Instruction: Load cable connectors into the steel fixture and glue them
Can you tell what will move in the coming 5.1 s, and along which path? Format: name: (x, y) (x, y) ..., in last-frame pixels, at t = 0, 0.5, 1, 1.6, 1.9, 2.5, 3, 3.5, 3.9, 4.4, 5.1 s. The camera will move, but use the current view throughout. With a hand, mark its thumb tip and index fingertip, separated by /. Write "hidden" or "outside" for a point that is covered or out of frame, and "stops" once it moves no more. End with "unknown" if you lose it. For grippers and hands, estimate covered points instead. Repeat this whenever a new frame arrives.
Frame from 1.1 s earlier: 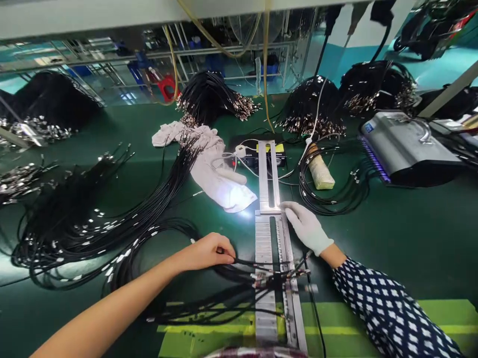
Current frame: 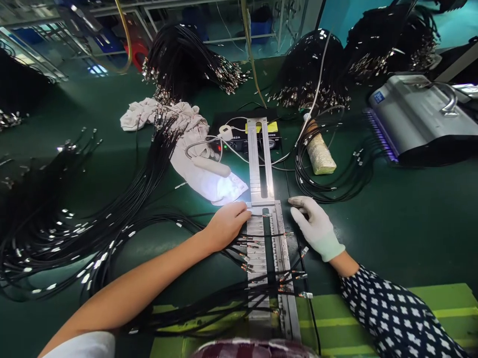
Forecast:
bundle of black cables with metal connectors: (116, 254) (115, 252) (109, 274) (105, 280) (105, 284) (109, 269) (113, 265) (112, 265) (104, 280) (101, 296) (99, 285)
left hand: (241, 215)/(242, 219) (236, 218)/(246, 218) (233, 247)/(232, 247) (241, 236)/(242, 236) (247, 225)/(245, 225) (226, 224)/(239, 219) (224, 222)/(237, 218) (227, 222)/(242, 221) (222, 231)/(239, 220) (213, 267)/(223, 261) (234, 231)/(243, 227)
right hand: (287, 208)/(282, 203) (287, 208)/(281, 204) (287, 210)/(281, 206) (286, 209)/(281, 206) (286, 209)/(281, 206) (286, 209)/(280, 207) (286, 210)/(280, 207) (286, 210)/(280, 208) (285, 210)/(280, 209) (287, 218)/(281, 216) (287, 218)/(281, 217)

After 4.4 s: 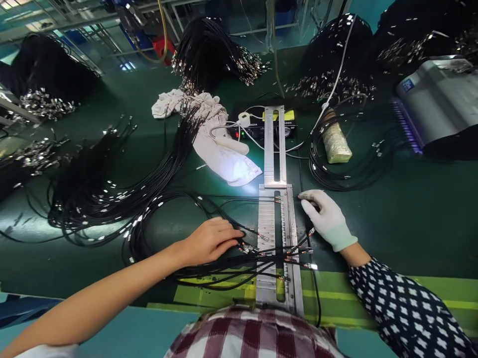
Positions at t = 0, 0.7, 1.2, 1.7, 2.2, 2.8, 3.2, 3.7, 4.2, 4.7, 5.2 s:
bundle of black cables with metal connectors: (142, 242) (142, 231) (149, 225) (147, 229) (138, 242) (147, 227) (151, 224) (153, 223) (144, 238) (135, 251) (140, 241)
left hand: (228, 234)/(237, 232) (248, 207)/(257, 205) (249, 204)/(260, 203) (246, 210)/(258, 204) (234, 219)/(233, 222) (262, 211)/(263, 209) (264, 213)/(266, 213) (266, 213)/(269, 213) (256, 216)/(267, 209) (218, 243)/(217, 245) (256, 213)/(259, 215)
right hand: (299, 200)/(293, 199) (298, 200)/(293, 200) (298, 200)/(293, 200) (297, 199)/(292, 200) (299, 207)/(295, 206) (298, 206)/(294, 207) (298, 206)/(294, 206) (298, 206)/(294, 206) (300, 205)/(295, 206) (294, 302)/(285, 286) (297, 202)/(292, 203)

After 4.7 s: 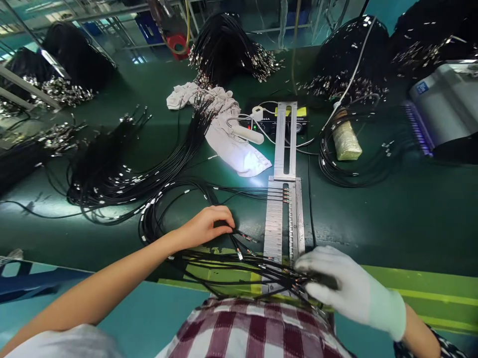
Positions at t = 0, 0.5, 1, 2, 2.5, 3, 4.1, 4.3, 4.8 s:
bundle of black cables with metal connectors: (153, 227) (157, 218) (163, 210) (156, 223) (154, 221) (158, 221) (165, 211) (164, 210) (160, 221)
left hand: (228, 228)/(227, 230) (265, 203)/(267, 205) (262, 199)/(272, 203) (251, 223)/(255, 218) (225, 209)/(228, 210) (242, 209)/(246, 208) (263, 209)/(267, 208) (259, 210)/(266, 209) (243, 228)/(247, 227)
right hand: (300, 284)/(290, 270) (305, 194)/(300, 196) (304, 195)/(299, 196) (305, 203)/(300, 203) (305, 203)/(301, 204) (281, 219)/(285, 226) (303, 212)/(292, 208) (303, 215)/(289, 210) (304, 220)/(294, 214)

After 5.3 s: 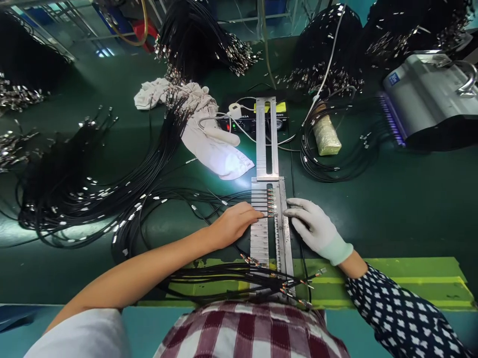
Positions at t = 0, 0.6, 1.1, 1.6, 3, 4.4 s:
left hand: (249, 219)/(258, 217) (250, 215)/(260, 216) (245, 223)/(258, 215) (227, 235)/(227, 239) (237, 232)/(254, 225) (245, 231)/(256, 226)

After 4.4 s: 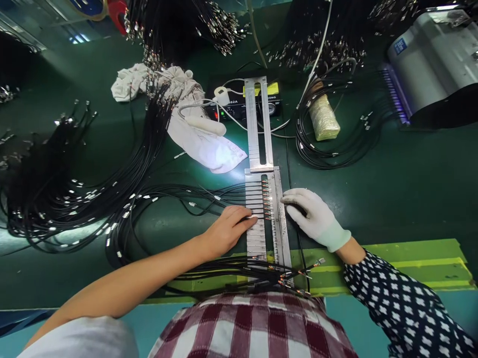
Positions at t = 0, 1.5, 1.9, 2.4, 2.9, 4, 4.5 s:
bundle of black cables with metal connectors: (121, 237) (108, 243) (99, 248) (112, 240) (118, 226) (116, 235) (119, 229)
left hand: (240, 225)/(251, 219) (205, 243)/(203, 237) (187, 230)/(190, 233) (233, 205)/(237, 203) (236, 204)/(247, 202) (240, 208)/(247, 206) (239, 212)/(251, 207)
right hand: (283, 205)/(275, 203) (281, 184)/(279, 175) (281, 185)/(278, 178) (281, 186)/(276, 182) stops

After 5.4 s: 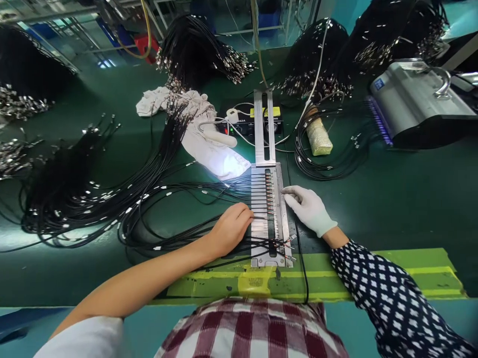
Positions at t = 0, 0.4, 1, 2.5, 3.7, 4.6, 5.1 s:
bundle of black cables with metal connectors: (133, 233) (139, 227) (138, 227) (144, 224) (137, 238) (139, 232) (142, 227)
left hand: (244, 217)/(246, 219) (249, 218)/(255, 218) (244, 220)/(255, 217) (245, 222)/(250, 221) (232, 244)/(234, 247) (238, 259)/(238, 262) (235, 230)/(244, 229)
right hand: (280, 195)/(276, 193) (279, 195)/(275, 194) (279, 195)/(275, 194) (281, 202)/(276, 201) (287, 245)/(277, 234) (287, 205)/(281, 204) (286, 205)/(280, 206)

